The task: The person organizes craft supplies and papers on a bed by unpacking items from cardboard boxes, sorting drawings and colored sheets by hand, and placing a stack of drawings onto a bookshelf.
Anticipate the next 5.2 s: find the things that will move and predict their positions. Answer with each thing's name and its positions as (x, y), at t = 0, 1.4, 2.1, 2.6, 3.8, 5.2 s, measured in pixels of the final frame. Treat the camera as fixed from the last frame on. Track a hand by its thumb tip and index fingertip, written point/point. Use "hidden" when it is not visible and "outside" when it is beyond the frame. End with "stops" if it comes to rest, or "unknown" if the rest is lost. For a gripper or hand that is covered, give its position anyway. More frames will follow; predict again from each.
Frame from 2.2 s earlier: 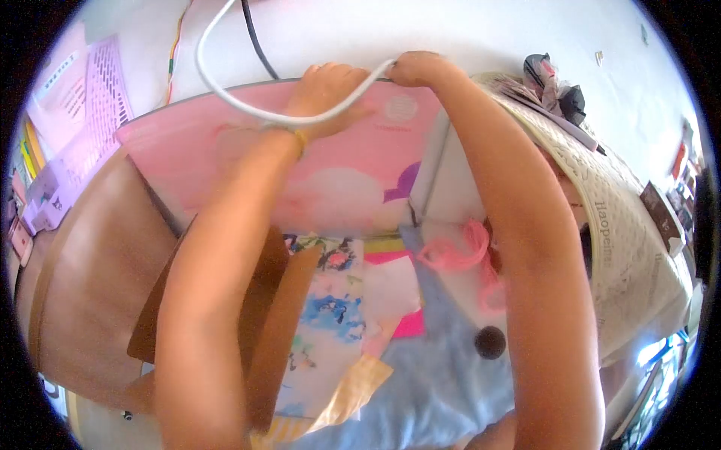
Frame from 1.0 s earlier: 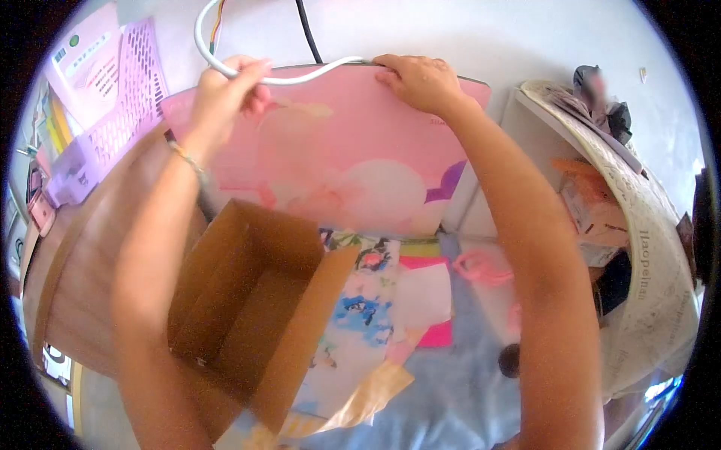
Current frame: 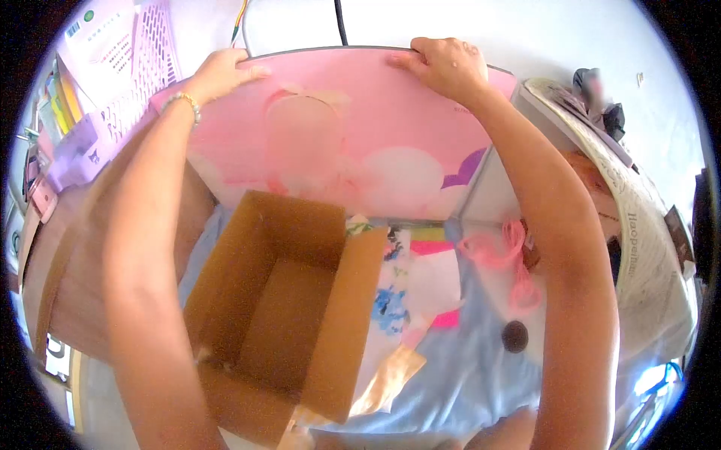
large pink photo board: (338, 133) (332, 135) (341, 146) (337, 156) stops
open cardboard box: (282, 309) (282, 309) (283, 327) (282, 359) (220, 443) outside
torn pink and white paper: (435, 283) (435, 283) (435, 283) (435, 283) (487, 274) (505, 346)
left hand: (266, 72)/(239, 74) (201, 210)/(196, 196) (251, 260)/(245, 233) (188, 315)/(185, 275) outside (268, 351)/(255, 335)
right hand: (391, 64)/(421, 66) (470, 137)/(465, 141) (464, 145)/(462, 145) (436, 304)/(422, 278) (499, 281)/(499, 266) (483, 367)/(488, 339)

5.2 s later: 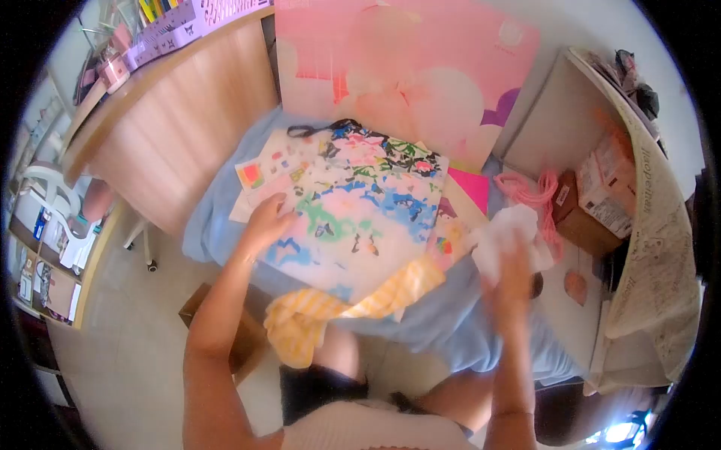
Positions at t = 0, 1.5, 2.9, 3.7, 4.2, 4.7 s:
torn pink and white paper: (509, 242) (510, 256) (510, 256) (510, 256) (466, 263) (293, 175)
black strap: (321, 128) (299, 43) (286, 137) (538, 159) (500, 161) (500, 161)
coiled pink cord: (535, 197) (535, 197) (508, 185) (525, 215) (531, 197) (526, 193)
dark round disc: (535, 285) (535, 285) (535, 285) (535, 285) (535, 285) (593, 258)
left hand: (293, 215)/(286, 201) (283, 11)/(284, 11) (260, 85)/(280, 84) (562, 181)/(567, 171) (453, 250)/(468, 230) (305, 183)/(314, 173)
right hand: (486, 274)/(495, 238) (423, 245)/(427, 233) (519, 188)/(520, 176) (548, 181)/(549, 171) (552, 196)/(555, 177) (578, 278)/(580, 271)

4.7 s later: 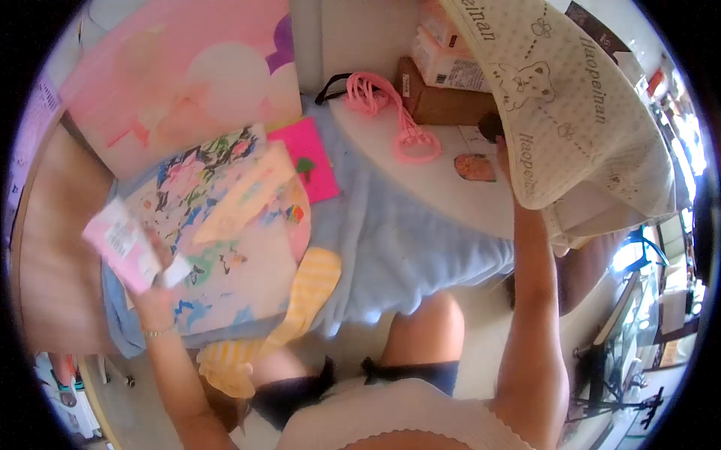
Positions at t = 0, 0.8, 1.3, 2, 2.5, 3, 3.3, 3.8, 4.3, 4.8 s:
floral canvas painting: (214, 236) (214, 236) (214, 236) (224, 231) (482, 210) (495, 203) (476, 206) (455, 242) (436, 215) (426, 222)
pink cartoon booklet: (282, 208) (286, 188) (374, 148) (368, 175) stops
torn pink and white paper: (126, 245) outside (166, 337) (194, 381) (156, 293) (134, 270) (141, 269) (172, 400) (206, 393) (206, 393)
colorful drawing on white paper: (130, 246) (130, 246) (130, 246) (130, 246) (130, 246) (151, 225) (152, 217) (180, 396) (208, 392) hidden
stack of gray ink drawings: hidden (132, 293) (132, 293) (132, 293) (132, 293) (132, 293) (132, 293) (132, 293) (132, 293) (134, 248)
left hand: (139, 245)/(142, 228) (92, 420)/(101, 416) (159, 333)/(152, 318) (185, 351)/(175, 323) (161, 265)/(159, 259) (148, 239)/(132, 230) (145, 236)/(137, 229) (157, 400)/(156, 392) (147, 364)/(131, 368) (133, 250)/(126, 249)
right hand: (486, 155)/(485, 147) (293, 190)/(286, 145) (413, 142)/(402, 99) (357, 235)/(351, 213) (483, 235)/(464, 222) (477, 242)/(467, 230) (486, 245)/(467, 229) (486, 239)/(459, 226) (489, 243)/(457, 227) (484, 256)/(457, 230)

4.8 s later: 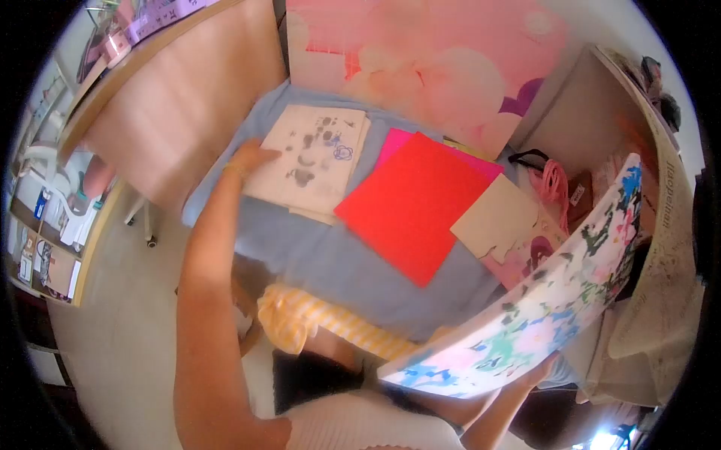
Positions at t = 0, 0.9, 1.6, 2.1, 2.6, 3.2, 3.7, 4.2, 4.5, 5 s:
floral canvas painting: (541, 309) hidden hidden (551, 321) (556, 321) (553, 319) (512, 279) (423, 33) (359, 76) (305, 163)
red sheet: (415, 206) (415, 206) (415, 206) (415, 206) (439, 84) (518, 244) (334, 209) (329, 229) (350, 252) (359, 253)
magenta sheet with tree picture: (397, 143) (397, 143) (397, 143) (397, 143) (513, 66) (568, 239) (416, 178) (407, 214) (425, 206) (411, 215)
pink cartoon booklet: (516, 238) (516, 238) (516, 238) (516, 238) (516, 238) (469, 239) (420, 240) (411, 258) (438, 264) (421, 264)
stack of gray ink drawings: (310, 157) (137, 219) (222, 297) stops
left hand: (277, 153)/(265, 147) (179, 224)/(190, 213) (318, 196)/(324, 176) (379, 158)/(372, 147) (401, 72)/(391, 57) (500, 221)/(499, 215) (295, 195)/(298, 176) (292, 216)/(295, 194) (313, 221)/(319, 204) (218, 212)/(213, 195)

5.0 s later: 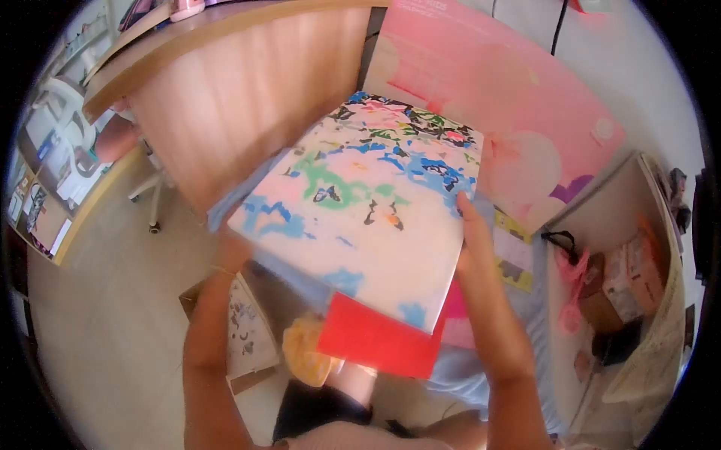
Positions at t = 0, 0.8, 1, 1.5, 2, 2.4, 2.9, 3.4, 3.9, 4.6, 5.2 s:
large pink photo board: (496, 101) (496, 101) (496, 101) (496, 101) (496, 101) (489, 110) (499, 112) (498, 122) (502, 158) stops
floral canvas painting: (366, 202) (352, 196) stops
red sheet: (377, 341) (377, 341) (377, 341) (377, 341) (377, 341) (377, 341) (377, 341) (377, 341) (418, 300) (522, 323) (486, 337)
magenta sheet with tree picture: (454, 301) (454, 301) (454, 301) (454, 301) (454, 301) (454, 301) (454, 301) (454, 301) (475, 277) (545, 365) (507, 298)
pink cartoon booklet: (456, 332) (456, 332) (456, 332) (456, 332) (456, 332) (456, 332) (456, 332) (456, 332) (456, 332) (512, 375) (521, 363)
yellow-green booklet: (513, 250) (513, 249) (519, 231) (539, 220) (523, 254) (517, 257) (517, 301) (387, 202) (366, 207) stops
left hand: (260, 232)/(257, 211) (267, 271)/(263, 251) (319, 314)/(316, 287) (342, 322)/(339, 289) (369, 281)/(372, 254) (496, 244)/(487, 224) (497, 284)/(513, 266) (343, 222)/(348, 185) (399, 368)/(425, 340) (474, 378)/(501, 373) (421, 383)/(462, 374)
right hand: (458, 191)/(439, 188) (497, 274)/(502, 252) (524, 255)/(524, 242) (557, 215)/(556, 208) (564, 212)/(564, 205) (565, 198)/(560, 199) (572, 194)/(568, 194) (548, 222)/(546, 217) (477, 284)/(469, 280) (536, 342)/(536, 323) (542, 329)/(538, 313)

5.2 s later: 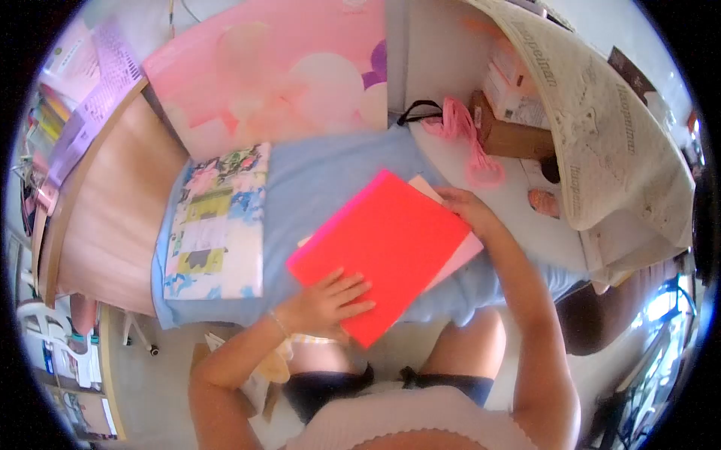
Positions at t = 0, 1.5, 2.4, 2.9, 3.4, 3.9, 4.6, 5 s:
yellow striped cloth: (274, 362) (274, 362) (277, 356) (320, 275) (399, 125) (439, 91) (445, 114) (445, 114)
red sheet: (381, 253) (204, 232) stops
magenta sheet with tree picture: (344, 211) (170, 248) hidden hidden hidden hidden hidden hidden
pink cartoon booklet: (453, 250) (239, 192) (239, 192) (239, 192) (239, 192) (239, 192) (239, 192) hidden
left hand: (343, 331)/(370, 302) (240, 289)/(244, 258) (296, 371)/(294, 348) (315, 277)/(305, 239) (356, 295)/(353, 265) (343, 294)/(344, 285) (345, 315)/(343, 308) (296, 369)/(294, 366)
right hand: (443, 205)/(432, 193) (385, 220)/(373, 220) (287, 337)/(273, 328) (361, 331)/(339, 251) (398, 122)/(387, 92) (429, 100)/(429, 83) (465, 281)/(463, 274) (464, 251)/(462, 250)

